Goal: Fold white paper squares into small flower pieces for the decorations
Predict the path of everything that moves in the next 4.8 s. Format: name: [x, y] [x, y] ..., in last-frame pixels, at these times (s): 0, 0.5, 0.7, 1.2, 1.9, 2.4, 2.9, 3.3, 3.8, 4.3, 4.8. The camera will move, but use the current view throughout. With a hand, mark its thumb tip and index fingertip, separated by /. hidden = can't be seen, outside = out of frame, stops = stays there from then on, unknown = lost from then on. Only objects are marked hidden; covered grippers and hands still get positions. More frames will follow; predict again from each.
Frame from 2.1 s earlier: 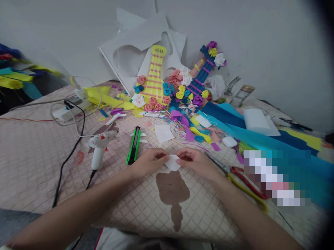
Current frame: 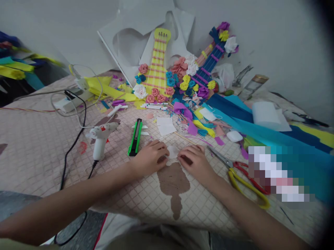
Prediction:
left hand: [167, 159]/[169, 158] [169, 156]/[169, 157] [170, 157]/[169, 156] [169, 155]/[168, 157] [167, 154]/[166, 156] [167, 154]/[166, 156] [168, 155]/[166, 153] [167, 155]/[165, 153] [166, 154]/[165, 154] [167, 155]/[164, 151] [163, 152]/[164, 148]
right hand: [180, 157]/[179, 159] [179, 156]/[179, 158] [179, 156]/[179, 158] [178, 155]/[179, 158] [178, 154]/[181, 159] [178, 154]/[182, 159] [177, 159]/[175, 159] [177, 160]/[173, 160] [181, 160]/[177, 161] [182, 146]/[176, 143] [169, 144]/[172, 149]

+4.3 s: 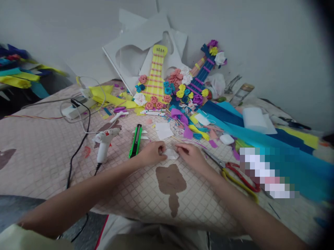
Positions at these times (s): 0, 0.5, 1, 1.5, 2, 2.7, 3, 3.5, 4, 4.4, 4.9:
white paper square: [171, 152] [170, 154] [171, 158] [171, 161] [171, 146] [171, 148] [171, 152] [169, 157] stops
left hand: [165, 157]/[163, 154] [161, 154]/[162, 151] [160, 156]/[162, 152] [160, 157]/[162, 152] [170, 143]/[171, 146] [172, 145]/[171, 149] [174, 148]/[173, 153] [167, 146]/[168, 148] [162, 161]/[164, 163] [166, 163]/[166, 162] [167, 162]/[167, 163]
right hand: [179, 149]/[174, 146] [167, 147]/[169, 152] [168, 157]/[168, 155] [169, 160]/[167, 157] [173, 144]/[174, 144] [182, 149]/[179, 144] [181, 152]/[176, 151] [178, 157]/[176, 159] [177, 159]/[175, 162] stops

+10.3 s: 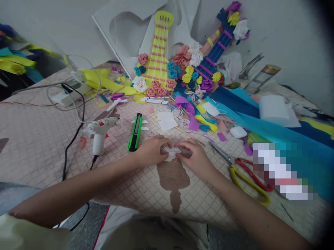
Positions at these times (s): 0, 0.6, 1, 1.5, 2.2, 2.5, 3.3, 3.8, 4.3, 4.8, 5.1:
white paper square: [172, 152] [171, 153] [171, 153] [171, 153] [169, 153] [172, 152] [171, 149] [174, 145] [176, 145] stops
left hand: [167, 153]/[172, 149] [167, 153]/[171, 150] [167, 153]/[171, 150] [167, 153]/[171, 150] [169, 157]/[172, 153] [169, 153]/[170, 152] [171, 152]/[175, 148] [174, 147]/[178, 145] stops
right hand: [178, 153]/[174, 147] [178, 156]/[176, 157] [178, 155]/[176, 156] [179, 156]/[177, 156] [178, 153]/[176, 156] [178, 151]/[176, 153] [176, 152]/[176, 152] [177, 148]/[175, 147] [180, 146]/[176, 143] [181, 145]/[178, 145] [182, 144]/[179, 144]

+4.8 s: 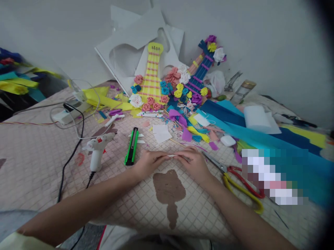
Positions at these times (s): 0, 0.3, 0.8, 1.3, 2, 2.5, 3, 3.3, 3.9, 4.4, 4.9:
white paper square: [171, 156] [171, 156] [175, 172] [172, 171] [149, 128] [172, 132] [176, 142] [174, 141] [172, 142] [173, 144] [173, 146]
folded white paper strip: [140, 142] [140, 142] [140, 142] [140, 142] [156, 136] [171, 135] [176, 145] [174, 142] [171, 144] [172, 145] [172, 148]
left hand: [169, 159]/[172, 158] [168, 157]/[171, 158] [168, 175]/[172, 172] [164, 174]/[170, 171] [143, 133]/[146, 134] [167, 135]/[168, 137] [171, 145]/[172, 145] [168, 144]/[170, 145] [165, 144]/[170, 142] [168, 147]/[173, 143] [170, 147]/[173, 151]
right hand: [175, 156]/[172, 157] [175, 156]/[174, 155] [150, 144]/[148, 140] [142, 143]/[140, 144] [163, 139]/[159, 139] [180, 138]/[179, 129] [174, 146]/[172, 141] [177, 144]/[176, 140] [175, 146]/[174, 143] stops

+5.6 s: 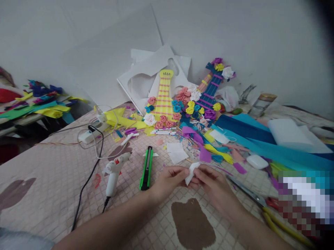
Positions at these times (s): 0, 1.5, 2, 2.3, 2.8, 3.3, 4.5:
white paper square: [192, 172] [191, 178] [191, 172] [192, 171] [191, 170] [193, 172] [188, 167]
folded white paper strip: [192, 174] [191, 179] [191, 173] [192, 172] [191, 171] [193, 172] [188, 168]
left hand: [191, 171]/[198, 177] [195, 180]/[196, 182] [191, 174]/[189, 166] [189, 171]/[188, 169] [189, 171]/[186, 168] [188, 170]/[187, 168] [183, 166]/[187, 165]
right hand: [196, 170]/[194, 171] [191, 176]/[184, 172] [196, 176]/[188, 168] [195, 174]/[192, 166] [197, 173]/[193, 168] [195, 175]/[193, 169] [202, 167]/[191, 163]

